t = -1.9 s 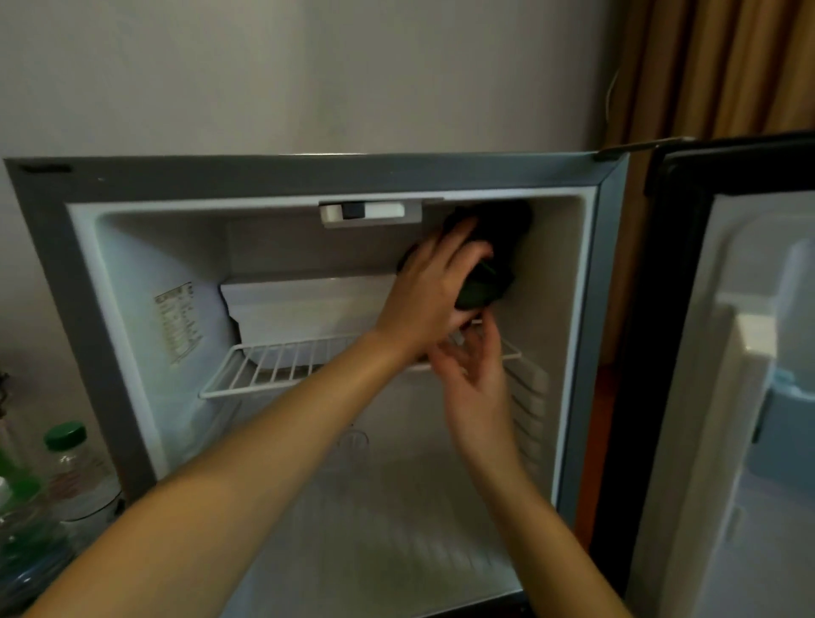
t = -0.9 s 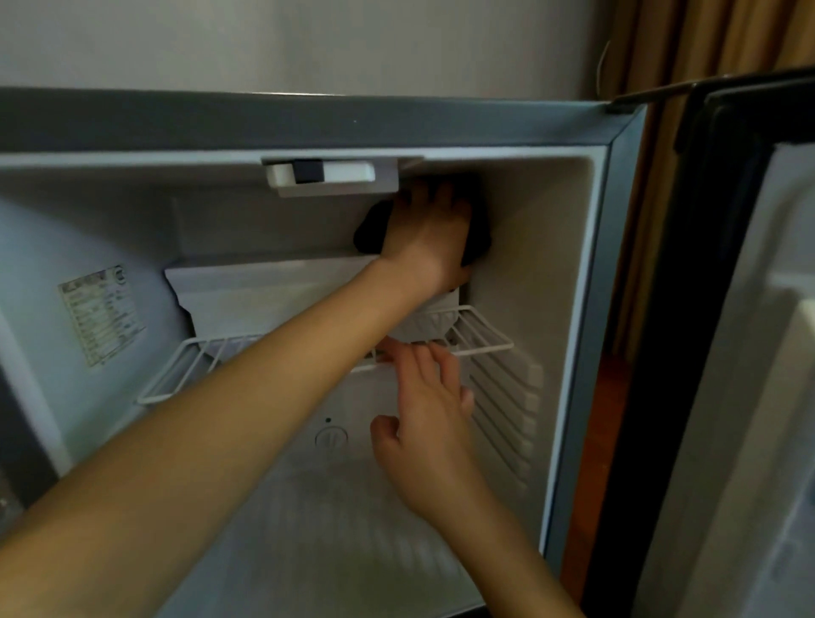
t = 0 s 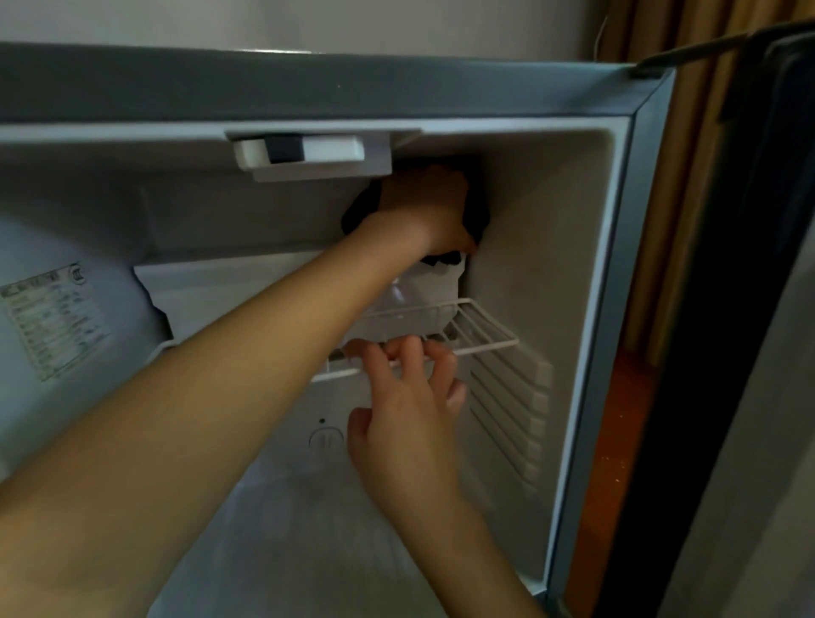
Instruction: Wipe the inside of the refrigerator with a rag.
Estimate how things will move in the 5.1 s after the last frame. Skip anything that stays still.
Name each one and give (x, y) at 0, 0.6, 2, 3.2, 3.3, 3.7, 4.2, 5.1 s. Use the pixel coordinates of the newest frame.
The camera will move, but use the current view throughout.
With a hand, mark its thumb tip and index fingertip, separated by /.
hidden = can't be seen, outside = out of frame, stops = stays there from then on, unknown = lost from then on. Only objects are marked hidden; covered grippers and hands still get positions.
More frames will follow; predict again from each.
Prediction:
dark green rag: (420, 210) (362, 218) (167, 377) (184, 216) (185, 214) (148, 222) (174, 228) (89, 364)
left hand: (478, 239)/(460, 199) (432, 215)/(421, 221) (53, 333)/(151, 292) (40, 355)/outside (40, 355)/outside (44, 354)/outside (45, 358)/outside (38, 354)/outside
right hand: (364, 420)/(349, 348) (356, 415)/(351, 346) (187, 422)/(249, 335) (196, 223)/(193, 201) (190, 207)/(194, 193) (142, 209)/(144, 183) (184, 222)/(213, 199) (111, 295)/(54, 230)

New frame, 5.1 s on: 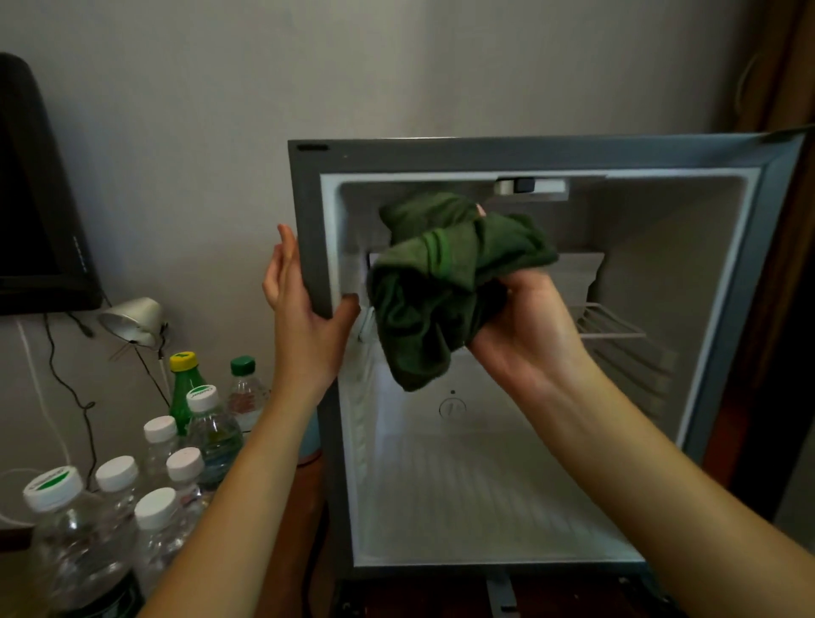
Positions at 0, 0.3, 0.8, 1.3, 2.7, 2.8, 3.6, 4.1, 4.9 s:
dark green rag: (446, 280) (526, 289) (471, 239) (451, 240) (504, 236) (528, 231) (642, 261) (573, 239) (682, 252)
left hand: (354, 291)/(281, 229) (349, 294)/(287, 237) (347, 293)/(296, 242) (348, 295)/(290, 239) (346, 294)/(290, 243) (348, 294)/(294, 242) (351, 294)/(301, 236) (348, 294)/(289, 235) (357, 294)/(286, 239)
right hand: (472, 248)/(442, 220) (539, 277)/(527, 246) (502, 220)/(480, 209) (467, 228)/(443, 215) (541, 211)/(515, 207) (567, 209)/(542, 212) (682, 256)/(666, 238) (619, 238)/(595, 244) (634, 277)/(644, 266)

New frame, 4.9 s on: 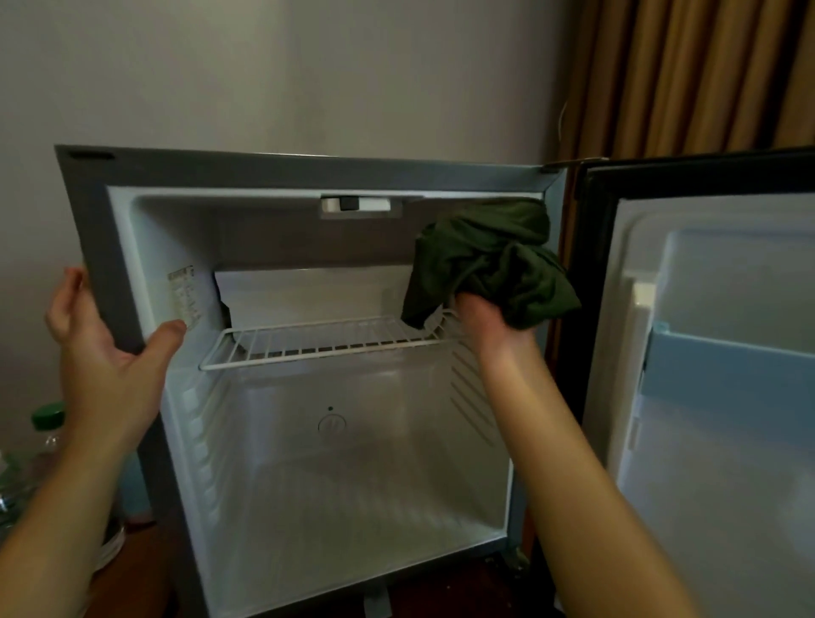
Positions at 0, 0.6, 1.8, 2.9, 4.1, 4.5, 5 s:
dark green rag: (490, 264) (404, 376) (404, 386) (459, 248) (434, 253) (360, 277) (338, 274)
left hand: (186, 319)/(82, 261) (345, 466)/(328, 390) (330, 304)/(371, 317) (180, 357)/(88, 308) (177, 356)/(85, 307) (171, 354)/(84, 309) (175, 356)/(88, 303)
right hand: (455, 287)/(465, 277) (382, 421)/(388, 398) (407, 351)/(379, 355) (486, 242)/(463, 221) (432, 242)/(443, 225) (325, 253)/(345, 239) (303, 261)/(313, 250)

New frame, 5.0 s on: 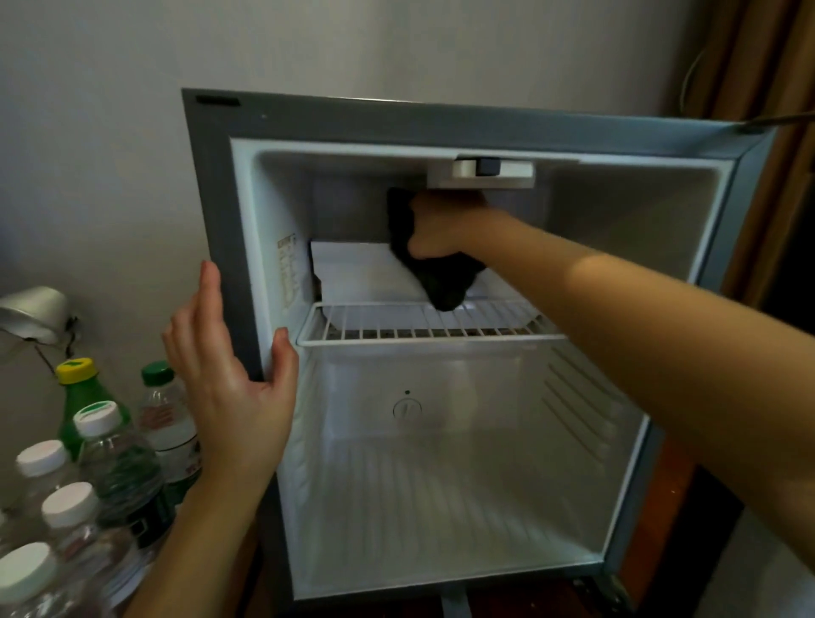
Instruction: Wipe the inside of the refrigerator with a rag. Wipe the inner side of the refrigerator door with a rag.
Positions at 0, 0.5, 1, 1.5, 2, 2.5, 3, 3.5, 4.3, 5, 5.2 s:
dark green rag: (437, 251) (527, 254) (389, 283) (537, 284) outside hidden outside outside outside outside outside
left hand: (279, 330)/(202, 268) (280, 330)/(205, 270) (279, 331)/(206, 273) (286, 336)/(207, 270) outside/(627, 568) outside outside outside outside outside outside
right hand: (402, 235)/(411, 223) (505, 247)/(535, 221) (386, 306)/(355, 286) (521, 279)/(535, 279) outside unknown

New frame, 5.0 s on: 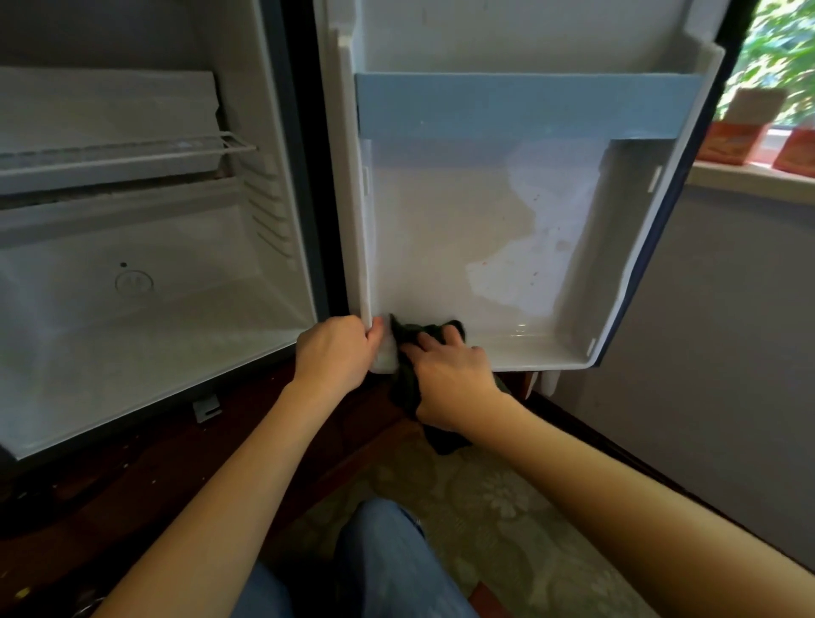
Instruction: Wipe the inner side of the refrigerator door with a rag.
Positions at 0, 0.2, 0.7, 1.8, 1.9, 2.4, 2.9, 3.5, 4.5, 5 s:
dark green rag: (430, 376) (416, 385) (511, 381) (559, 396) (556, 389) (454, 209) (466, 219) (479, 272) (480, 324) (546, 363)
left hand: (381, 312)/(358, 348) (379, 313)/(358, 345) (377, 316)/(353, 352) (372, 319)/(352, 349) (383, 315)/(352, 347) (371, 262)/(345, 292) (373, 262)/(346, 293) (375, 264)/(348, 291) (374, 266)/(349, 288) (383, 271)/(357, 271)
right hand: (411, 394)/(405, 338) (400, 404)/(390, 341) (485, 392)/(482, 332) (531, 397)/(544, 341) (542, 374)/(547, 343) (436, 250)/(425, 157) (456, 268)/(424, 181) (493, 310)/(446, 263) (494, 363)/(444, 328) (562, 364)/(533, 359)

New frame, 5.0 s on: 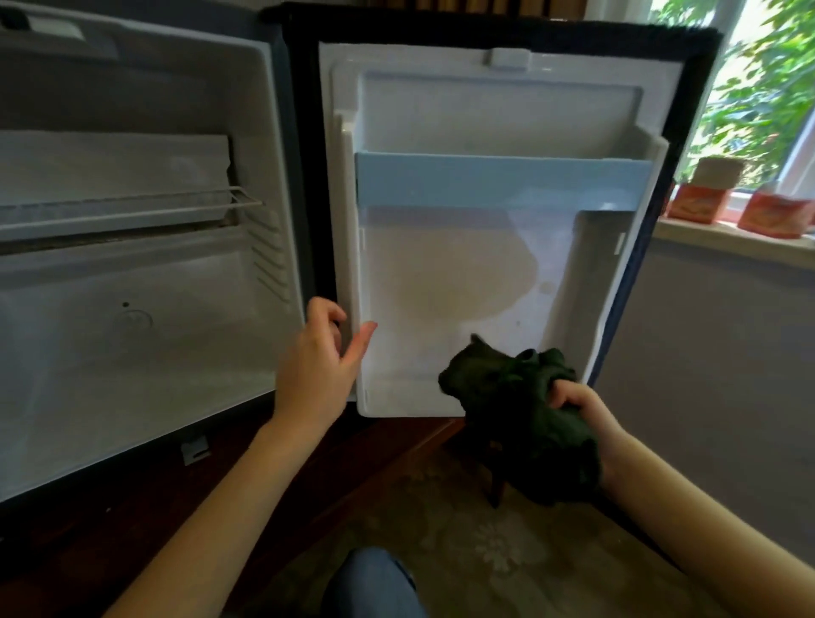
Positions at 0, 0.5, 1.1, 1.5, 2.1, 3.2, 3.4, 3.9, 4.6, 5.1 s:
dark green rag: (525, 414) (488, 440) (464, 438) (533, 401) (520, 298) (530, 374) (530, 344) (442, 280) (508, 371) (436, 373)
left hand: (375, 322)/(350, 321) (469, 439)/(458, 392) (450, 412)/(437, 414) (502, 375)/(488, 381) (430, 411)/(467, 372) (439, 415)/(467, 379) (421, 363)/(403, 346) (372, 289)/(342, 315) (370, 291)/(342, 324) (373, 292)/(347, 327)
right hand: (538, 415)/(513, 409) (483, 393)/(443, 399) (483, 486)/(504, 389) (545, 398)/(556, 354) (481, 334)/(495, 282) (489, 380)/(488, 359) (529, 331)/(544, 301) (391, 325)/(387, 274) (468, 411)/(453, 372) (383, 423)/(373, 378)

